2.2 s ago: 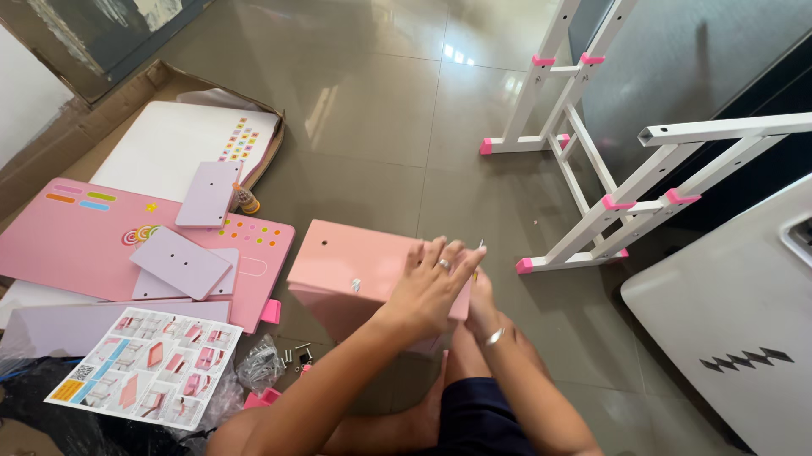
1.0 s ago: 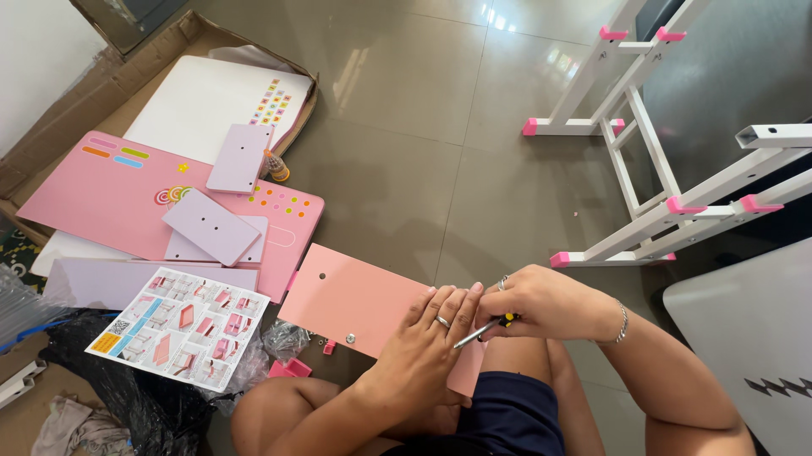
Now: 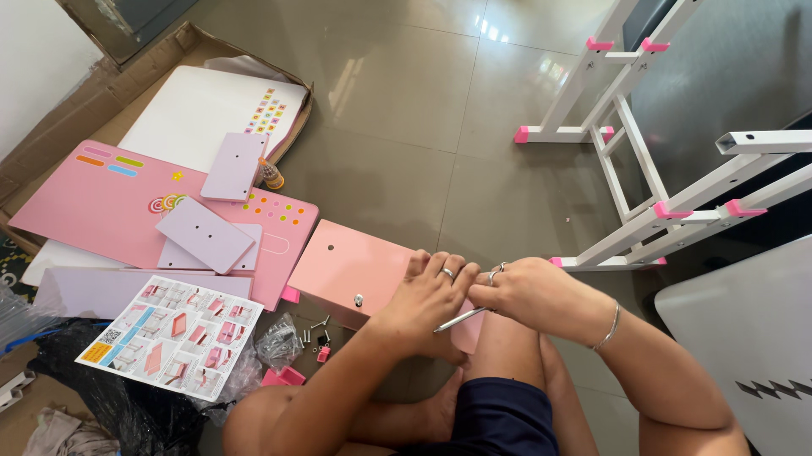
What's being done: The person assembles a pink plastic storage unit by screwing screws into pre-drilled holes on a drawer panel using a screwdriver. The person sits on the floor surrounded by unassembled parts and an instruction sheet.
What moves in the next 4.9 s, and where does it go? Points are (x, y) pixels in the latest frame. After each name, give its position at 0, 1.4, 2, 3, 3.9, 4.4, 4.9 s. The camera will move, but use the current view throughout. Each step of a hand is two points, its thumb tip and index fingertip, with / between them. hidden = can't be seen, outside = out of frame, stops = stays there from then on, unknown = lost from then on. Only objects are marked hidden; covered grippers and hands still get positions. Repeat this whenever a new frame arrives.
pink drawer box: (383, 286) (382, 293) (385, 290) (383, 302) (384, 359) (384, 359) (386, 345)
yellow and black screwdriver: (480, 310) (489, 310) (483, 296) (488, 299) (524, 276) (425, 287) (467, 279)
left hand: (459, 366)/(470, 267) (468, 374)/(473, 276) (461, 361)/(469, 264) (465, 362)/(469, 264) (414, 301)/(397, 253) (373, 334)/(370, 275) (377, 322)/(394, 245)
right hand: (496, 305)/(490, 300) (490, 325)/(483, 311) (485, 302)/(493, 289) (487, 308)/(489, 292) (544, 301)/(524, 266) (446, 296)/(426, 279) (466, 296)/(459, 271)

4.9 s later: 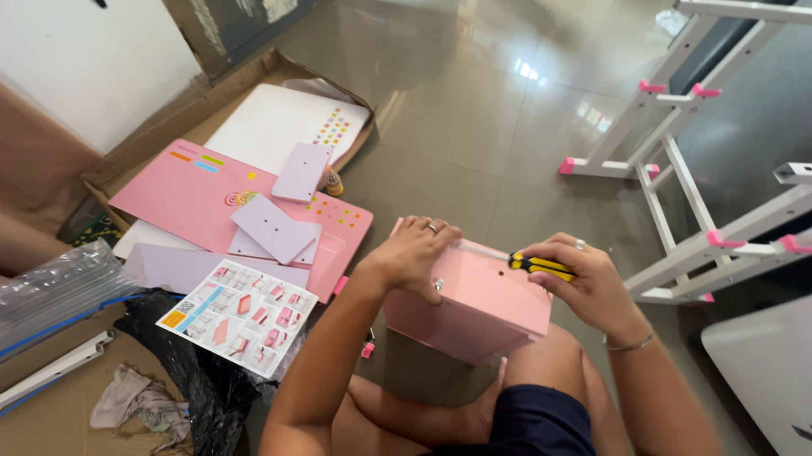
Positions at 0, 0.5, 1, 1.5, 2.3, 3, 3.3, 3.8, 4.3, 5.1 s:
pink drawer box: (469, 294) (467, 298) (448, 296) (444, 287) (455, 295) (460, 296) (454, 300) (460, 298) (465, 348) (469, 312)
yellow and black screwdriver: (530, 263) (543, 270) (464, 236) (461, 236) (457, 242) (443, 270) (442, 261) (445, 285) (470, 324) hidden
silver screw: (438, 285) (438, 285) (437, 282) (430, 277) (434, 286) (431, 288) (429, 293) (432, 312) (459, 349) (454, 326)
left hand: (434, 302)/(455, 234) (435, 307)/(445, 231) (438, 289)/(435, 279) (435, 298)/(438, 259) (442, 308)/(429, 224) (448, 313)/(437, 227) (432, 309)/(423, 218) (412, 304)/(409, 283) (431, 348)/(384, 265) (461, 331)/(452, 257)
right hand: (528, 279)/(523, 255) (533, 281)/(542, 256) (474, 205)/(463, 231) (474, 202)/(465, 237) (469, 216)/(457, 245) (439, 271)/(452, 253) (425, 228)/(450, 228) (434, 261)/(454, 255) (454, 302)/(467, 292) (460, 306)/(474, 293)

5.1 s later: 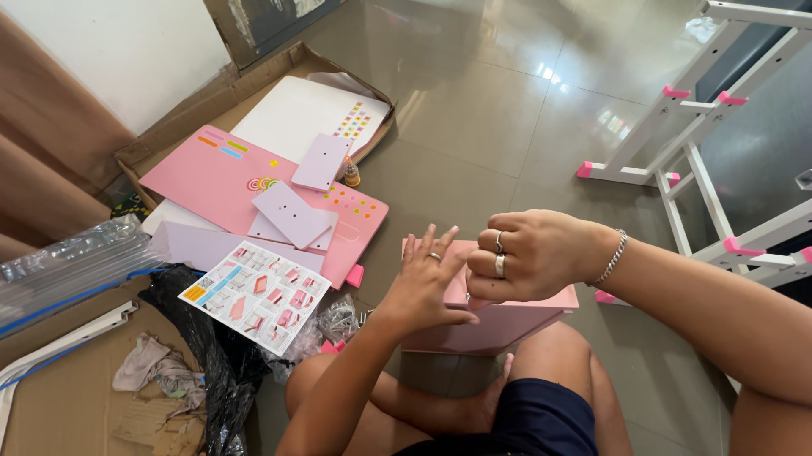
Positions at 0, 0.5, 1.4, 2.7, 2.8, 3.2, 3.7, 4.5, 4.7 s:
yellow and black screwdriver: hidden hidden (482, 291) (482, 273) (482, 272) (492, 289) (505, 275) (491, 277) (488, 272)
right hand: (473, 288)/(487, 276) (469, 294)/(494, 282) (481, 310)/(485, 275) (501, 272)/(467, 272) (500, 275)/(469, 266) (506, 310)/(481, 288) (492, 271)/(486, 268) (510, 270)/(476, 266) (508, 276)/(486, 281)

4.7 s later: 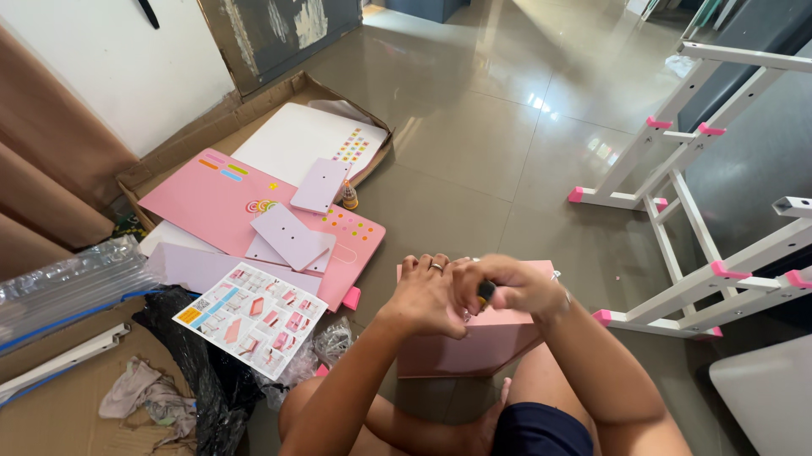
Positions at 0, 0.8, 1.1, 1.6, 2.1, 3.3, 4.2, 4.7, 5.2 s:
yellow and black screwdriver: (483, 294) (473, 289) (488, 290) (475, 298) (475, 288) (561, 303) (623, 277) (611, 270) (604, 263)
silver screw: (554, 275) (554, 275) (554, 275) (554, 275) (554, 275) (554, 275) (566, 292) (567, 295) (574, 298)
left hand: (461, 337)/(456, 269) (463, 340)/(456, 277) (464, 330)/(463, 257) (455, 333)/(449, 274) (460, 333)/(453, 272) (538, 353)/(526, 262) (518, 372)/(535, 283) (523, 370)/(536, 283) (530, 365)/(538, 281)
right hand: (503, 298)/(482, 302) (486, 292)/(472, 303) (482, 301)/(467, 286) (482, 309)/(461, 293) (461, 293)/(466, 277) (553, 292)/(540, 273) (670, 252)/(621, 297) (658, 244)/(609, 289) (630, 240)/(604, 287)

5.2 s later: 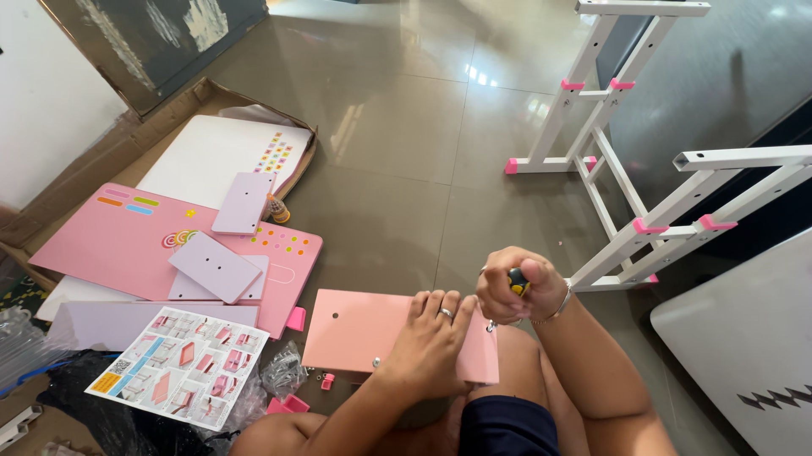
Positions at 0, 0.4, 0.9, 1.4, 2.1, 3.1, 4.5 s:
yellow and black screwdriver: (515, 284) (494, 287) (506, 301) (518, 307) (520, 298) (540, 294) (515, 312)
silver screw: (490, 328) (489, 332) (492, 347) (490, 343) (495, 343) (489, 334) (494, 350)
left hand: (471, 383)/(467, 295) (482, 384)/(462, 304) (480, 390)/(467, 299) (480, 388)/(463, 298) (484, 390)/(474, 297) (491, 337)/(484, 324) (482, 394)/(472, 320)
right hand: (535, 261)/(522, 306) (518, 276)/(492, 303) (535, 282)/(490, 293) (542, 305)/(505, 304) (536, 294)/(507, 280) (565, 287)/(544, 308) (527, 287)/(515, 318)

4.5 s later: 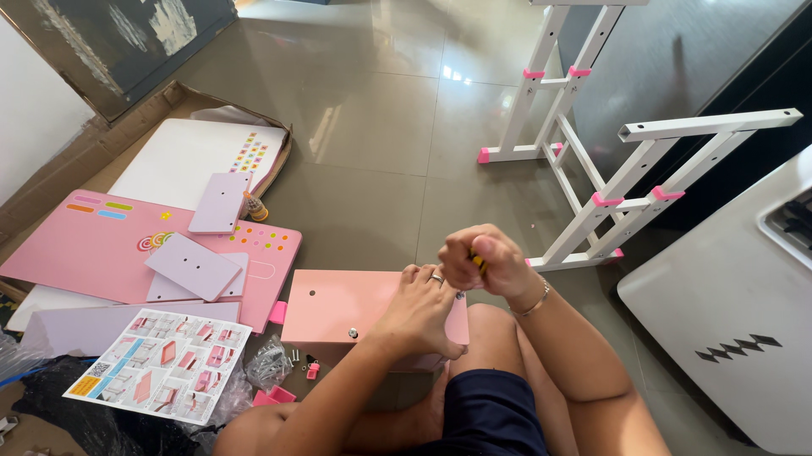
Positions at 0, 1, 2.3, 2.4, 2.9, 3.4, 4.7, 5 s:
yellow and black screwdriver: (477, 262) (475, 248) (455, 254) (453, 257) (472, 268) (471, 253) (471, 264) (483, 254)
left hand: (458, 352)/(446, 286) (461, 350)/(449, 281) (457, 352)/(457, 293) (457, 353)/(455, 296) (459, 350)/(461, 287) (458, 350)/(450, 288) (459, 351)/(449, 291) (462, 351)/(459, 274)
right hand: (484, 235)/(479, 270) (484, 255)/(457, 245) (472, 222)/(459, 272) (467, 222)/(460, 273) (492, 267)/(470, 284) (501, 239)/(460, 259) (488, 275)/(459, 260) (498, 260)/(469, 243)

